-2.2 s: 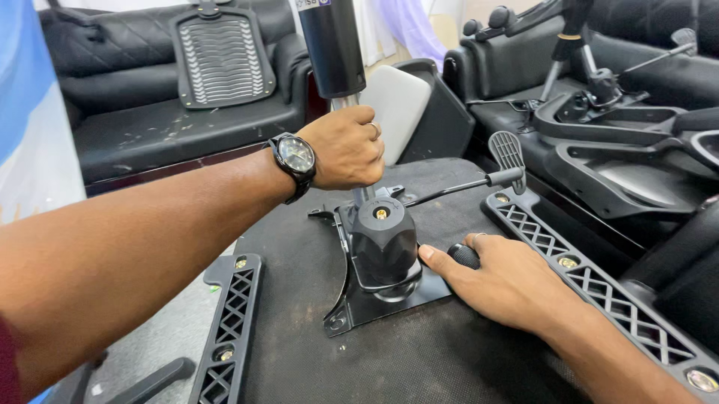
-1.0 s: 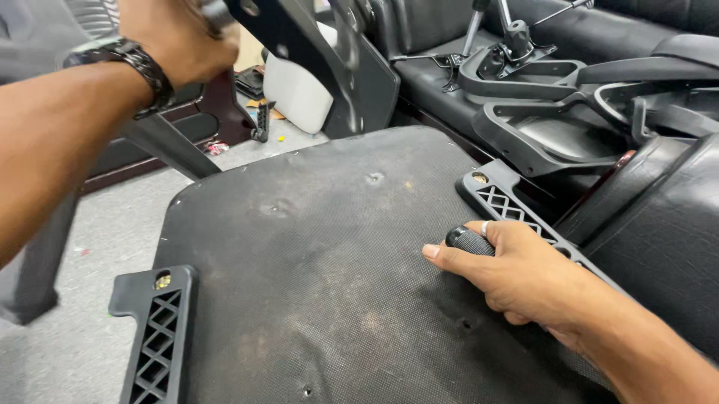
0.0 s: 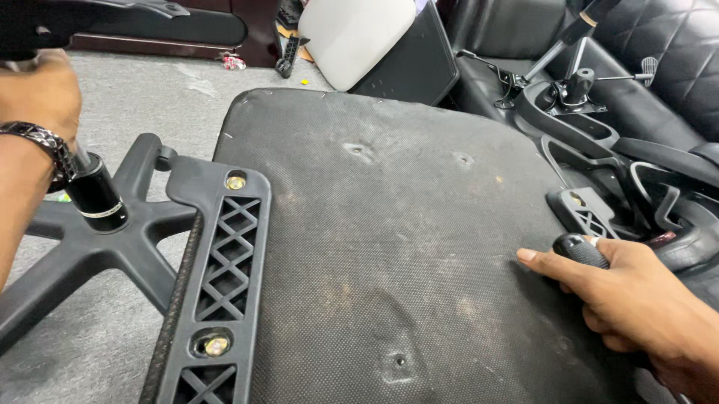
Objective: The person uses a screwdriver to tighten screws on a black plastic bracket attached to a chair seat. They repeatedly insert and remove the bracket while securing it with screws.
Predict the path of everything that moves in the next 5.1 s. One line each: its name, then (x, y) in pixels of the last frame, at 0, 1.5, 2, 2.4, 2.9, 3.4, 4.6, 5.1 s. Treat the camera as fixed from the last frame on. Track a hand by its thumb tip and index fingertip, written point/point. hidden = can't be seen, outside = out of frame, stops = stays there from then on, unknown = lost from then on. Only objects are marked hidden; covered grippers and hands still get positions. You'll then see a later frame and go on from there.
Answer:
office chair base with gas lift and tilt mechanism: (79, 163) (130, 311) stops
black-handled screwdriver: (580, 251) (602, 297) (591, 317) (549, 294) (575, 326) (538, 234) (514, 215) (493, 258)
black chair seat with lattice armrest brackets: (399, 264) (399, 264) (409, 320) (412, 313) (428, 328) (430, 341) (496, 348) (524, 381)
left hand: (52, 58)/(35, 64) (208, 161)/(218, 175) (273, 230)/(205, 214) (324, 234)/(218, 194) (451, 278)/(402, 216) (353, 227)/(359, 213) (308, 260)/(286, 257) (298, 247)/(295, 269)
right hand: (530, 261)/(570, 293) (547, 312)/(587, 344) (545, 341)/(580, 345) (520, 326)/(543, 278) (511, 314)/(499, 263) (578, 206)/(594, 197) (540, 198)/(592, 161) unknown

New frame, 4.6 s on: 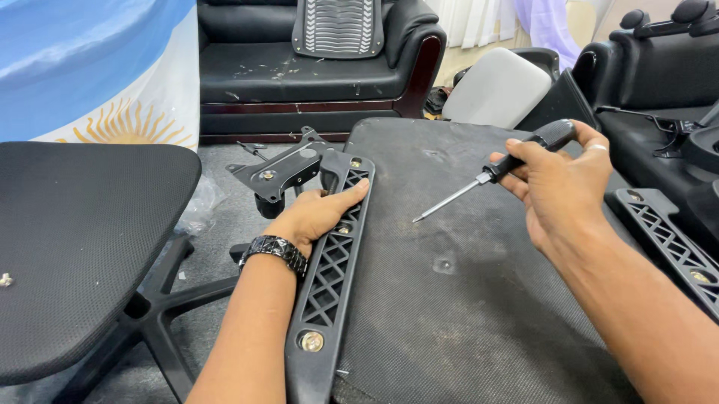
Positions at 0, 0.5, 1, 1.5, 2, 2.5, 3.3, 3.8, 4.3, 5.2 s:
black-handled screwdriver: (508, 164) (411, 110) (373, 148) (335, 173) (322, 184) (288, 231) (267, 241) (284, 221) (350, 206) (252, 277)
black chair seat with lattice armrest brackets: (489, 247) (504, 259) (494, 290) (502, 318) stops
left hand: (366, 185)/(357, 203) (361, 181)/(362, 213) (326, 346)/(311, 273) (348, 345)/(335, 301) (342, 348)/(327, 297) (340, 348)/(329, 300) (340, 344)/(325, 298) (355, 381)/(304, 276) (343, 370)/(309, 279) (353, 361)/(310, 277)
right hand: (515, 143)/(567, 123) (395, 99)/(477, 14) (339, 129)/(435, 23) (284, 173)/(373, 30) (268, 187)/(347, 16) (234, 173)/(288, 44) (234, 185)/(266, 78) (272, 16)/(243, 131) (382, 41)/(339, 129) (253, 79)/(215, 222)

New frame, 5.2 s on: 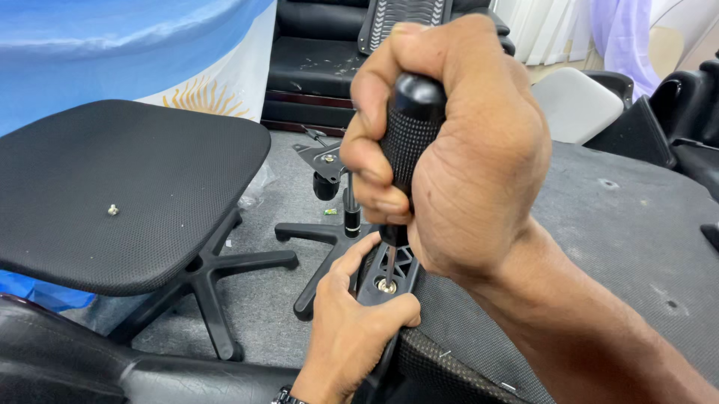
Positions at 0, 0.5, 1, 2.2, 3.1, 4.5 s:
black-handled screwdriver: (403, 174) (421, 161) (457, 111) (397, 103) (370, 148) (402, 138)
left hand: (418, 309)/(378, 240) (416, 305)/(382, 234) (421, 297)/(390, 232) (377, 315)/(387, 223) (394, 315)/(362, 251) (407, 310)/(377, 247)
right hand: (437, 28)/(391, 127) (443, 37)/(408, 101) outside/(467, 39) outside/(373, 4) (308, 87)/(360, 24) (342, 79)/(409, 29)

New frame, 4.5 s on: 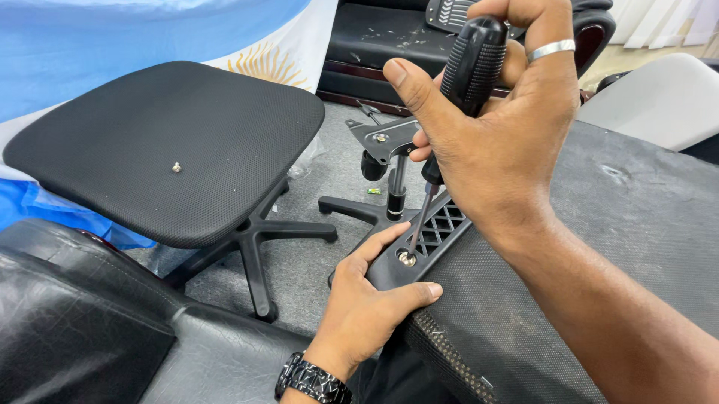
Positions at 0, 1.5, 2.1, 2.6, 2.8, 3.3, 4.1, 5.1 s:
black-handled screwdriver: (452, 123) (407, 150) (414, 149) (409, 152) (413, 155) (407, 158) (417, 153) (413, 155)
left hand: (436, 293)/(414, 230) (446, 201)/(422, 155) (438, 186)/(425, 151) (435, 188)/(422, 153) (437, 191)/(428, 160) (437, 192)/(422, 166) (437, 185)/(429, 161) (437, 192)/(428, 184)
right hand: (398, 62)/(472, 12) (376, 68)/(397, 48) (381, 70)/(403, 51) (376, 81)/(396, 56) (380, 84)/(401, 64) (389, 93)/(387, 65) (395, 95)/(402, 59) (396, 101)/(401, 68)

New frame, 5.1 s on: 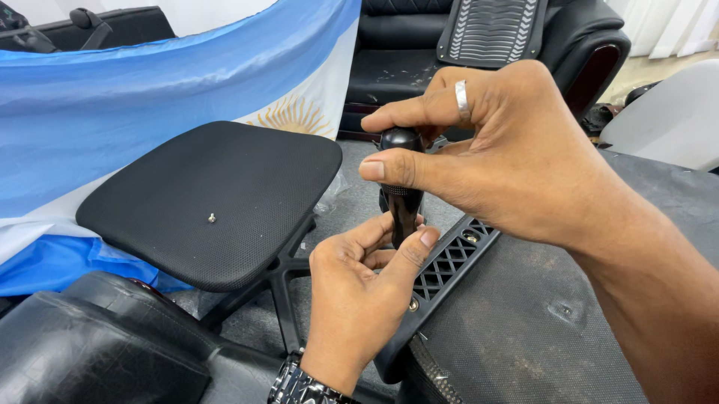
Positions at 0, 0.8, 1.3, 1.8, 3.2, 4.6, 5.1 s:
black-handled screwdriver: (403, 205) (385, 214) (380, 220) (387, 221) (369, 254) (377, 223) (377, 220)
left hand: (431, 236)/(425, 225) (415, 240)/(410, 233) (411, 239)/(410, 237) (415, 241)/(418, 232) (398, 266)/(397, 274) (408, 250)/(409, 239) (418, 246)/(401, 234)
right hand: (377, 167)/(382, 134) (354, 181)/(356, 135) (348, 192)/(347, 143) (354, 183)/(360, 140) (322, 232)/(324, 178) (357, 181)/(341, 142) (362, 185)/(342, 146)

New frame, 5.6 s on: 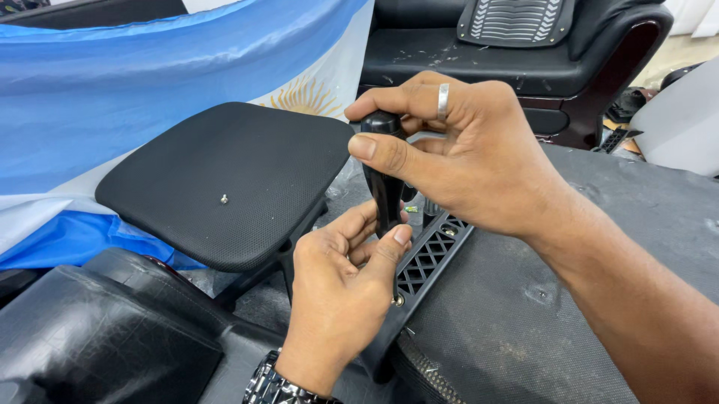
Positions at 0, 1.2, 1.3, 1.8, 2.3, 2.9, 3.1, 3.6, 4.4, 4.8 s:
black-handled screwdriver: (385, 194) (394, 198) (405, 196) (405, 198) (414, 204) (400, 202) (394, 203) (397, 204) (397, 204) (390, 199)
left hand: (407, 231)/(406, 205) (418, 224)/(417, 215) (420, 227)/(423, 217) (427, 235)/(420, 214) (433, 236)/(425, 216) (425, 230)/(413, 215) (428, 235)/(401, 217) (429, 231)/(409, 212) (430, 237)/(399, 212) (421, 223)/(392, 198)
right hand: (370, 154)/(361, 118) (371, 147)/(373, 110) (388, 139)/(389, 108) (397, 146)/(386, 112) (394, 157)/(390, 114) (398, 151)/(369, 122) (376, 153)/(367, 125) (396, 140)/(375, 107) (389, 146)/(378, 116) (392, 135)/(369, 110)

